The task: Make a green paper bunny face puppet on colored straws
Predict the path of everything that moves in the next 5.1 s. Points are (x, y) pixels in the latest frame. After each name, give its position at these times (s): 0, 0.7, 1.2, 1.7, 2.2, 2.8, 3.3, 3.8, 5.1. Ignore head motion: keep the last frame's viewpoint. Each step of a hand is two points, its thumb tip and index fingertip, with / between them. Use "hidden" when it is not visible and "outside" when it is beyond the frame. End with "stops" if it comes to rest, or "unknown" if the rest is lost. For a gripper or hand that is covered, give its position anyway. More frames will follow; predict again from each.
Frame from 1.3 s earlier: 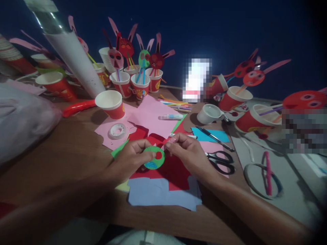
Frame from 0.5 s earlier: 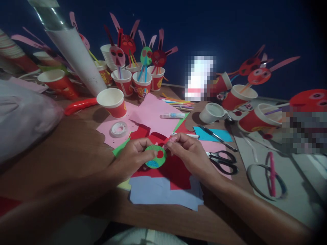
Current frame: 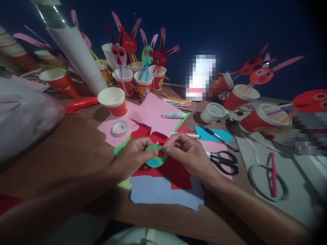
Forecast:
left hand: (159, 152)/(155, 153) (159, 150)/(157, 152) (165, 154)/(158, 154) (163, 158)/(160, 158) (164, 157)/(158, 157) (165, 155)/(160, 153) (163, 155)/(160, 154) (159, 150)/(158, 152) (161, 150)/(159, 155)
right hand: (166, 147)/(169, 146) (166, 147)/(168, 142) (169, 143)/(169, 146) (173, 142)/(171, 145) (171, 144)/(170, 148) (170, 145)/(169, 148) (169, 145)/(169, 148) (165, 148)/(165, 152) (167, 146)/(167, 150)

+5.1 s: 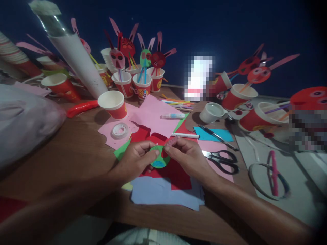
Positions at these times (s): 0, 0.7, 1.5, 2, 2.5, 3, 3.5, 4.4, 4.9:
green paper bunny face: (159, 157) (159, 152) (159, 184) (157, 212) (157, 215) (158, 214) (159, 207) (172, 146) (167, 146)
pink paper bunny ear: (169, 142) (168, 135) (164, 159) (154, 188) (153, 189) (154, 187) (156, 180) (182, 128) (178, 129)
pink paper bunny ear: (157, 145) (157, 145) (157, 145) (154, 152) (154, 154) (156, 155) (159, 155) (161, 134) (157, 134)
left hand: (160, 151)/(159, 156) (158, 147)/(158, 152) (147, 147)/(148, 151) (149, 154)/(148, 152) (149, 154)/(153, 148) (150, 154)/(151, 152) (157, 153)/(157, 151) (162, 129)/(156, 129) (158, 131)/(153, 129)
right hand: (166, 147)/(166, 151) (168, 143)/(166, 150) (163, 169)/(168, 175) (158, 199)/(163, 202) (158, 201)/(165, 203) (159, 200)/(165, 203) (160, 191)/(167, 196) (179, 137)/(179, 143) (173, 138)/(174, 144)

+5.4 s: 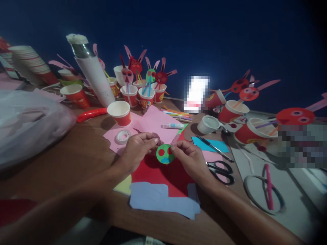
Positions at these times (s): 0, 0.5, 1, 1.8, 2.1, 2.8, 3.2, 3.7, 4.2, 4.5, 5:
green paper bunny face: (165, 154) (165, 152) (165, 152) (165, 153) (164, 153) (164, 153) (164, 154) (166, 159) stops
pink paper bunny ear: (175, 140) (175, 139) (175, 139) (175, 139) (174, 139) (174, 141) (173, 140) (177, 146) (179, 149) stops
pink paper bunny ear: (156, 139) (155, 137) (155, 136) (155, 136) (154, 137) (155, 138) (154, 138) (159, 142) (161, 144) (157, 143) (157, 143)
left hand: (160, 140)/(158, 140) (161, 141)/(158, 141) (162, 140)/(158, 140) (161, 141)/(158, 140) (162, 142)/(157, 141) (163, 144)/(158, 140) (163, 144)/(158, 140) (165, 148)/(163, 143) (167, 150)/(165, 145) (166, 148)/(165, 145) (164, 147)/(168, 146)
right hand: (171, 147)/(172, 152) (171, 146)/(173, 152) (170, 147)/(171, 151) (171, 146)/(172, 152) (170, 147)/(171, 152) (169, 147)/(171, 152) (171, 148)/(171, 150) (168, 150)/(168, 152) stops

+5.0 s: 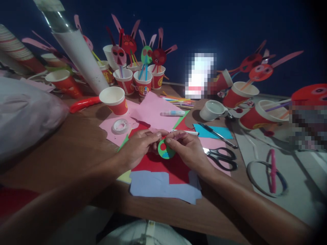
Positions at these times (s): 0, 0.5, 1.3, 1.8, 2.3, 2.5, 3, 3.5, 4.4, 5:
left hand: (163, 135)/(167, 134) (163, 137)/(166, 143) (164, 138)/(163, 150) (164, 138)/(161, 148) (165, 138)/(166, 147) (164, 138)/(168, 147) (163, 139)/(171, 141) (164, 140)/(165, 152) (162, 142)/(162, 143) (160, 138)/(158, 141)
right hand: (167, 140)/(167, 141) (166, 140)/(163, 139) (166, 140)/(160, 137) (166, 140)/(162, 142) (166, 139)/(163, 141) (166, 140)/(162, 140) (167, 141)/(162, 139) (166, 142)/(165, 146) (168, 139)/(166, 143) (169, 137)/(170, 144)

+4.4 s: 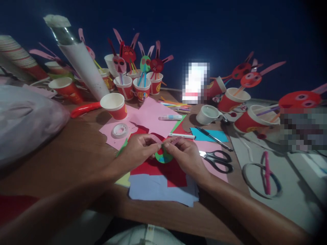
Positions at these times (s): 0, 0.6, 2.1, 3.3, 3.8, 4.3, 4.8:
pink paper bunny ear: (155, 139) (152, 136) (156, 138) (153, 134) (153, 135) (153, 135) (158, 131)
left hand: (160, 146)/(160, 147) (158, 142)/(156, 144) (162, 145)/(160, 148) (159, 141)/(156, 145) (159, 141)/(157, 144) (153, 136)/(154, 142) (158, 138)/(156, 145)
right hand: (166, 143)/(164, 146) (167, 141)/(167, 147) (167, 141)/(165, 142) (167, 142)/(169, 147) stops

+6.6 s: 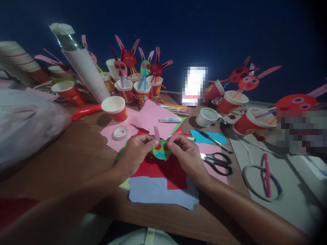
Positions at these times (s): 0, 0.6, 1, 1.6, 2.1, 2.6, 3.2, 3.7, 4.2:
green paper bunny face: (161, 150) (165, 154) (165, 155) (166, 154) (165, 155) (168, 159) (168, 160) (167, 160) (166, 158)
pink paper bunny ear: (174, 137) (177, 144) (177, 145) (179, 145) (177, 146) hidden hidden hidden hidden
pink paper bunny ear: (156, 133) (162, 139) (162, 141) (166, 140) (165, 140) (169, 142) stops
left hand: (159, 141)/(157, 145) (165, 146)/(161, 150) (165, 146)/(162, 149) (166, 149)/(162, 151) (164, 150)/(160, 153) (167, 155)/(164, 156) (168, 156)/(166, 148) (168, 155)/(165, 148) (166, 153)/(165, 148)

